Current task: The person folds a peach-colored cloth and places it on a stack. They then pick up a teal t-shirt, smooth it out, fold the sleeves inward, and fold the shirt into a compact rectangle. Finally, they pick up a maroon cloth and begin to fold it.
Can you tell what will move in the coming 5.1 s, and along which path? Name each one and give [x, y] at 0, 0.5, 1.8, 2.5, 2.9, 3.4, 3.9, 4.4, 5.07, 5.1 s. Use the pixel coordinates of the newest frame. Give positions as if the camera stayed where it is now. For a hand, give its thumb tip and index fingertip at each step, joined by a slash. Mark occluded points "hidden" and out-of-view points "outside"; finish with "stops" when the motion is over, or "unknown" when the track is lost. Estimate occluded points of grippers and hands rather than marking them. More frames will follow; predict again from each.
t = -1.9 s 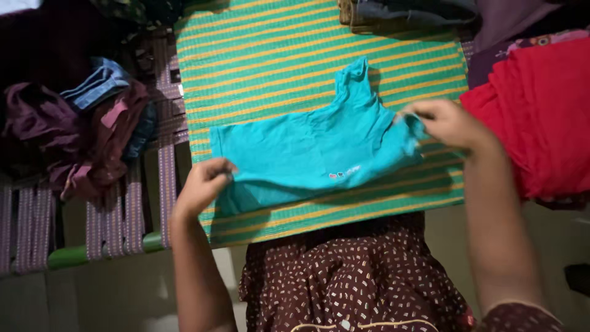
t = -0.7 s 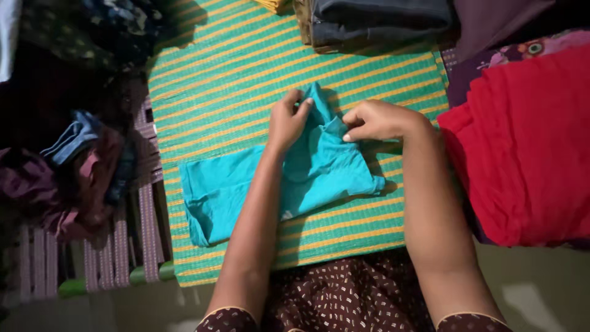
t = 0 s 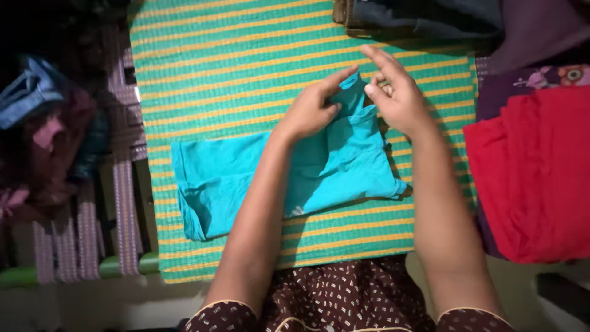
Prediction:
teal t-shirt: [295, 173] [293, 172] [297, 174] [297, 172] [295, 169] [297, 163] [305, 154] [300, 151] [356, 133] [362, 132]
left hand: [339, 108]/[353, 64] [335, 112]/[341, 60] [328, 91]/[328, 65] [349, 118]/[346, 87] [337, 104]/[329, 79] [330, 92]/[325, 64] [330, 90]/[322, 72] [337, 77]/[328, 66] [373, 41]/[367, 9] [372, 36]/[363, 2]
right hand: [369, 90]/[367, 51] [355, 96]/[353, 75] [365, 90]/[369, 89] [380, 83]/[385, 76] [362, 97]/[366, 71] [357, 94]/[365, 78] [351, 98]/[366, 89] [365, 117]/[359, 88] [439, 46]/[438, 35] [445, 44]/[443, 33]

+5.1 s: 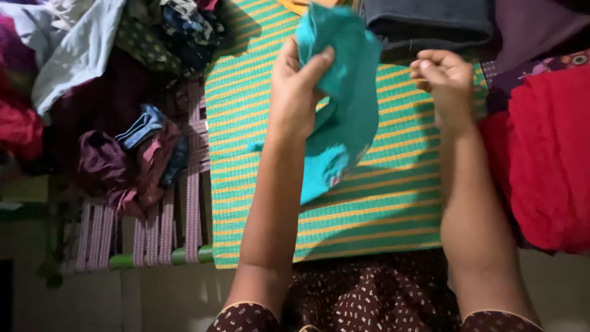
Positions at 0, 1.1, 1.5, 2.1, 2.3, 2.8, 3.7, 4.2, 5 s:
teal t-shirt: [338, 115] [313, 142] [319, 138] [316, 140] [313, 140] [310, 139] [307, 140] [312, 134] [315, 136]
left hand: [330, 50]/[325, 34] [239, 191]/[216, 186] [334, 139]/[337, 119] [367, 121]/[361, 94] [370, 125]/[361, 94] [369, 126]/[354, 94] [358, 142]/[358, 100] [288, 158]/[281, 126] [266, 189]/[264, 172]
right hand: [423, 64]/[420, 56] [397, 104]/[400, 101] [386, 107]/[392, 86] [406, 87]/[401, 82] [404, 89]/[393, 79] [385, 101]/[378, 95] [397, 83]/[399, 78] [368, 107]/[368, 100] [397, 125]/[382, 114]

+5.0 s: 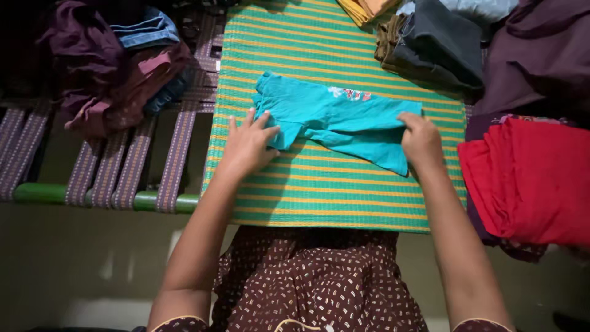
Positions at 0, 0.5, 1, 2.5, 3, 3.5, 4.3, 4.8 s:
left hand: [274, 154]/[277, 136] [275, 138]/[271, 135] [263, 99]/[261, 100] [315, 110]/[306, 86] [310, 106]/[293, 81] [310, 105]/[308, 78] [300, 101]/[281, 75] [295, 99]/[287, 78]
right hand: [410, 128]/[399, 116] [411, 131]/[403, 121] [420, 132]/[409, 120] [338, 146]/[332, 122] [339, 118]/[356, 92] [339, 106]/[358, 83] [373, 124]/[397, 104] [293, 118]/[305, 92]

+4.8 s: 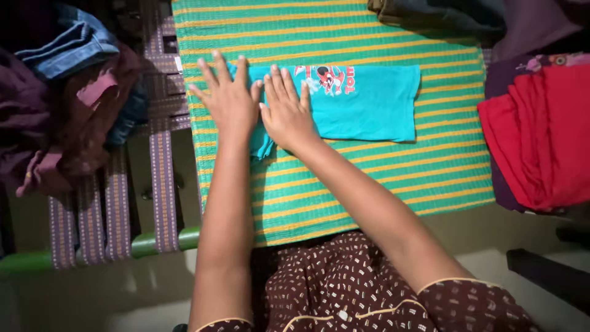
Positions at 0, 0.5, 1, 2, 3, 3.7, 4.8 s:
teal t-shirt: [315, 103] [315, 103] [315, 103] [311, 104] [313, 114] [329, 110] [333, 113]
left hand: [259, 82]/[244, 56] [261, 83]/[239, 55] [249, 88]/[223, 49] [228, 86]/[218, 60] [228, 103]/[226, 65] [224, 105]/[224, 76] [248, 115]/[240, 107]
right hand: [261, 108]/[271, 73] [358, 88]/[387, 60] [382, 111]/[407, 82] [262, 146]/[246, 119] [273, 174]/[239, 145] [280, 110]/[286, 70] [283, 115]/[288, 108]

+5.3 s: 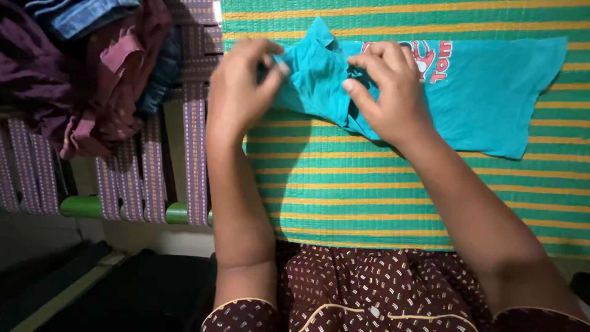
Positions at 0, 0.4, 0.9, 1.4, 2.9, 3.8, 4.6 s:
left hand: [282, 68]/[278, 54] [311, 64]/[329, 48] [291, 64]/[301, 69] [282, 68]/[300, 44] [304, 69]/[320, 67] [297, 67]/[300, 55] [290, 53]/[300, 41]
right hand: [351, 84]/[354, 69] [347, 79]/[347, 69] [338, 95]/[338, 88] [338, 90]/[333, 68] [337, 91]/[329, 77] [337, 92]/[329, 77] [340, 87]/[331, 69]

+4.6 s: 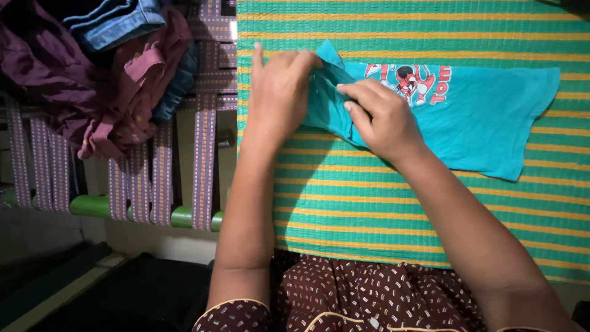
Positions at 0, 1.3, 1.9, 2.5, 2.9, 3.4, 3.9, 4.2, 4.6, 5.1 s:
teal t-shirt: [415, 114] [413, 116] [406, 116] [404, 112] [392, 106] [424, 125] [434, 130] [427, 133] [423, 130] [417, 125]
left hand: [303, 72]/[313, 62] [311, 107]/[296, 68] [293, 108]/[289, 74] [296, 97]/[281, 64] [301, 96]/[278, 53] [306, 87]/[300, 50] [373, 155]/[345, 110] [352, 157]/[330, 115] [343, 138]/[331, 107] [346, 143]/[329, 105]
right hand: [347, 105]/[340, 88] [335, 119]/[332, 94] [304, 166]/[301, 122] [306, 149]/[317, 98] [296, 147]/[307, 94] [339, 81]/[357, 31] [394, 105]/[409, 42] [404, 134]/[423, 76] [347, 142]/[353, 106] [397, 127]/[393, 104]

